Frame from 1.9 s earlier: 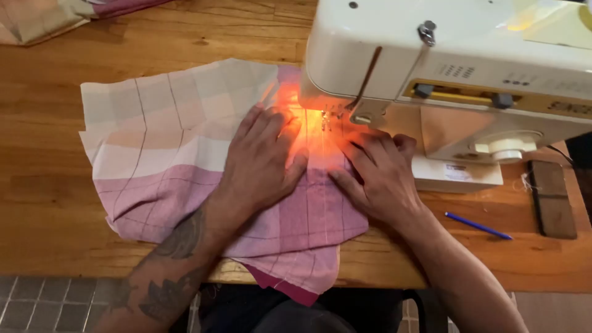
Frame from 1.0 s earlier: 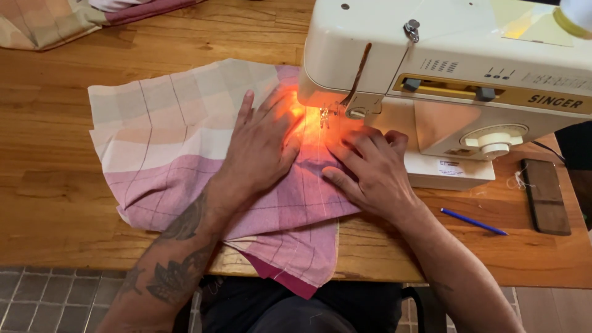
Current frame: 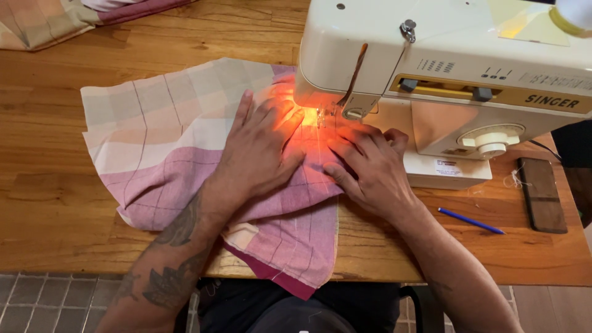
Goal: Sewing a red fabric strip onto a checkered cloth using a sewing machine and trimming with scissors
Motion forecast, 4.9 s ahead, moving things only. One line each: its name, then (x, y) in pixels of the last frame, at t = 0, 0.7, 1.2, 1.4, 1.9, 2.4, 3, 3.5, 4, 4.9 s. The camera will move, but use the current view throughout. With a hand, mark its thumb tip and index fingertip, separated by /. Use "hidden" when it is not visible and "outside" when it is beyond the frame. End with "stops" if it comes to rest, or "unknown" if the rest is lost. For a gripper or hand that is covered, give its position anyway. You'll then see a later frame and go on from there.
pink checkered cloth with red strip: (209, 157) (212, 155) (209, 150) (209, 149) (210, 147) (212, 147) (211, 143) (211, 143) (210, 142) (211, 138)
left hand: (304, 142)/(299, 118) (303, 132)/(303, 119) (300, 134)/(296, 111) (298, 133)/(296, 120) (302, 142)/(295, 111) (306, 139)/(298, 136) (308, 152)/(301, 119) (298, 142)/(295, 117) (301, 134)/(294, 123) (301, 144)/(303, 123)
right hand: (322, 167)/(333, 145) (326, 180)/(330, 152) (324, 186)/(328, 151) (323, 185)/(325, 147) (324, 182)/(330, 143) (323, 181)/(332, 146) (324, 175)/(331, 141) (323, 172)/(338, 142) (324, 173)/(335, 145) (320, 176)/(332, 133)

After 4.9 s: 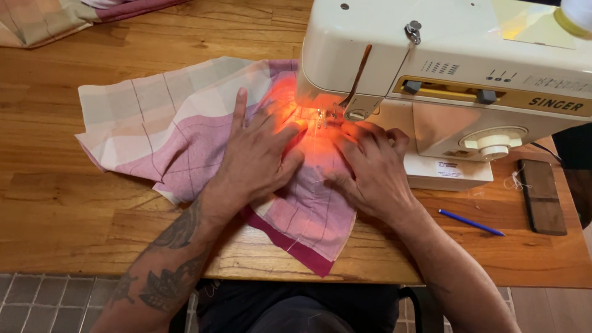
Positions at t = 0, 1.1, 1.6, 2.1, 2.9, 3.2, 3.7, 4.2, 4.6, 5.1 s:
pink checkered cloth with red strip: (211, 139) (211, 135) (211, 134) (213, 132) (211, 129) (210, 126) (210, 126) (210, 124) (205, 114) (209, 104)
left hand: (301, 145)/(304, 124) (310, 136)/(299, 114) (308, 138)/(299, 119) (304, 131)/(298, 128) (305, 134)/(301, 124) (309, 140)/(300, 117) (308, 144)/(297, 111) (308, 148)/(301, 108) (286, 107)/(320, 77) (302, 110)/(314, 97)
right hand: (321, 178)/(333, 135) (326, 177)/(338, 149) (320, 174)/(339, 144) (320, 181)/(334, 143) (325, 176)/(334, 143) (324, 177)/(337, 143) (322, 176)/(333, 141) (310, 197)/(329, 150) (325, 183)/(320, 177) (325, 195)/(317, 184)

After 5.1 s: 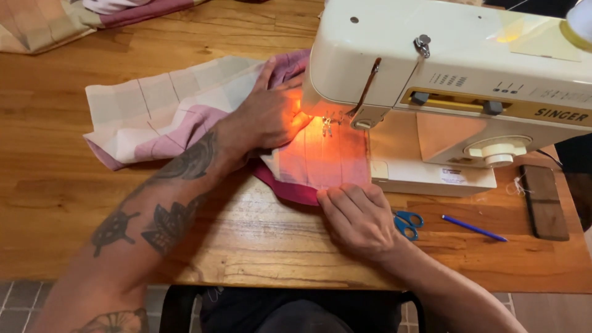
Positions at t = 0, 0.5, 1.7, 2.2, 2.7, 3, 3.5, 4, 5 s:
pink checkered cloth with red strip: (215, 113) (212, 109) (228, 119) (225, 120) (225, 117) (222, 116) (222, 115) (218, 113) (216, 114)
left hand: (307, 117)/(318, 104) (311, 120)/(297, 119) (316, 168)/(318, 144) (314, 167)/(316, 140) (315, 163)/(309, 139) (309, 160)/(309, 132) (310, 153)/(310, 144) (323, 177)/(318, 148) (322, 176)/(314, 135)
right hand: (332, 204)/(323, 192) (328, 203)/(322, 196) (340, 169)/(344, 159) (339, 165)/(343, 154) (337, 170)/(345, 151) (340, 167)/(348, 152) (343, 161)/(348, 155) (336, 165)/(346, 147) (335, 170)/(344, 146)

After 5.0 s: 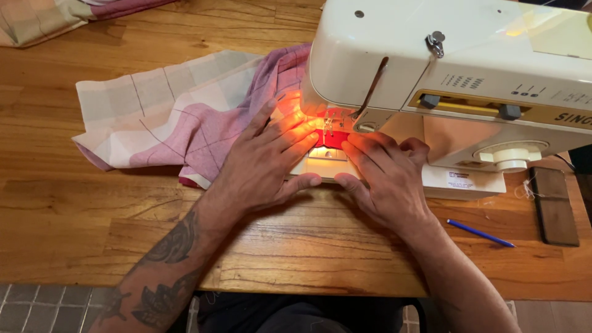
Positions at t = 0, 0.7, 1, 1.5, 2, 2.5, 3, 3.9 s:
pink checkered cloth with red strip: (209, 116) (206, 115) (206, 114) (206, 114) (206, 114) (195, 115) (212, 119) (206, 123)
left hand: (323, 182)/(316, 137) (324, 173)/(317, 128) (324, 174)/(321, 112) (326, 175)/(318, 116) (302, 144)/(313, 124) (305, 26)/(344, 32) (339, 180)/(304, 133) (390, 187)/(336, 123)
right hand: (337, 174)/(346, 149) (334, 168)/(350, 141) (331, 171)/(341, 125) (326, 180)/(348, 126) (327, 183)/(353, 131) (331, 184)/(359, 134) (533, 206)/(529, 196) (507, 171)/(526, 147)

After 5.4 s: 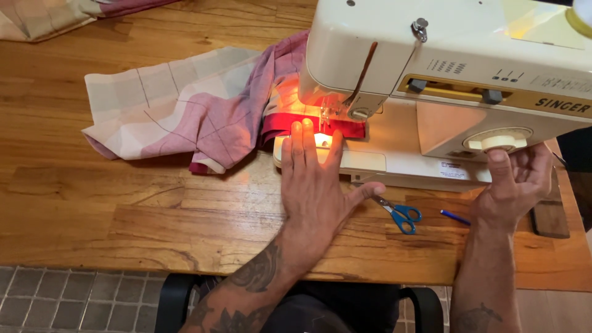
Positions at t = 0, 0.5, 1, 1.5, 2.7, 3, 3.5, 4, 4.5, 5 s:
pink checkered cloth with red strip: (209, 108) (210, 99) (214, 94) (210, 94) (197, 87) (200, 93) (198, 94) (192, 98) stops
blue-handled scissors: (391, 209) (391, 209) hidden hidden hidden hidden hidden (390, 208) (383, 212) (312, 218)
left hand: (386, 188)/(339, 131) (324, 146)/(310, 124) (324, 153)/(313, 116) (326, 152)/(312, 111) outside/(376, 12) (324, 53)/(336, 25) (295, 97)/(295, 89) (280, 108)/(276, 101) (278, 109)/(270, 94) (278, 108)/(272, 94)
right hand: (494, 147)/(519, 133) (437, 175)/(431, 165) (342, 153)/(346, 127) (343, 147)/(348, 127) (368, 144)/(367, 124) (369, 145)/(368, 124) (369, 149)/(366, 129) (402, 227)/(400, 214) (404, 239)/(389, 207) (308, 247)/(299, 224)

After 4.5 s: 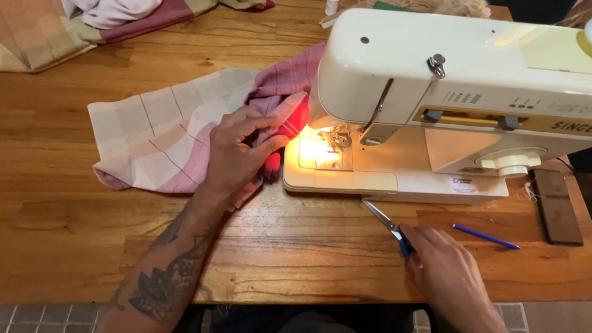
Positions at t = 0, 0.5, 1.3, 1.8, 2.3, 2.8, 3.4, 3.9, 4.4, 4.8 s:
pink checkered cloth with red strip: (199, 127) (196, 128) (185, 127) (184, 128) (185, 127) (183, 127) (184, 127) (184, 127) (183, 128) (198, 145)
blue-handled scissors: (394, 230) (325, 244) (290, 174) (286, 176) (286, 173) (287, 169) (291, 165) (286, 163) (288, 166) (293, 167)
left hand: (287, 136)/(279, 123) (287, 135)/(280, 123) (276, 135)/(270, 131) (277, 133)/(270, 132) (277, 133)/(271, 132) (278, 135)/(272, 134) (277, 137)/(271, 137) (278, 136)/(272, 137) (273, 131)/(268, 113) (268, 134)/(303, 82)
right hand: (417, 259)/(401, 226) (325, 278)/(312, 251) (284, 195)/(276, 181) (279, 198)/(273, 181) (278, 193)/(273, 180) (278, 199)/(284, 182) (281, 193)/(296, 174) (276, 192)/(280, 181) (286, 196)/(283, 175) (293, 197)/(284, 176)

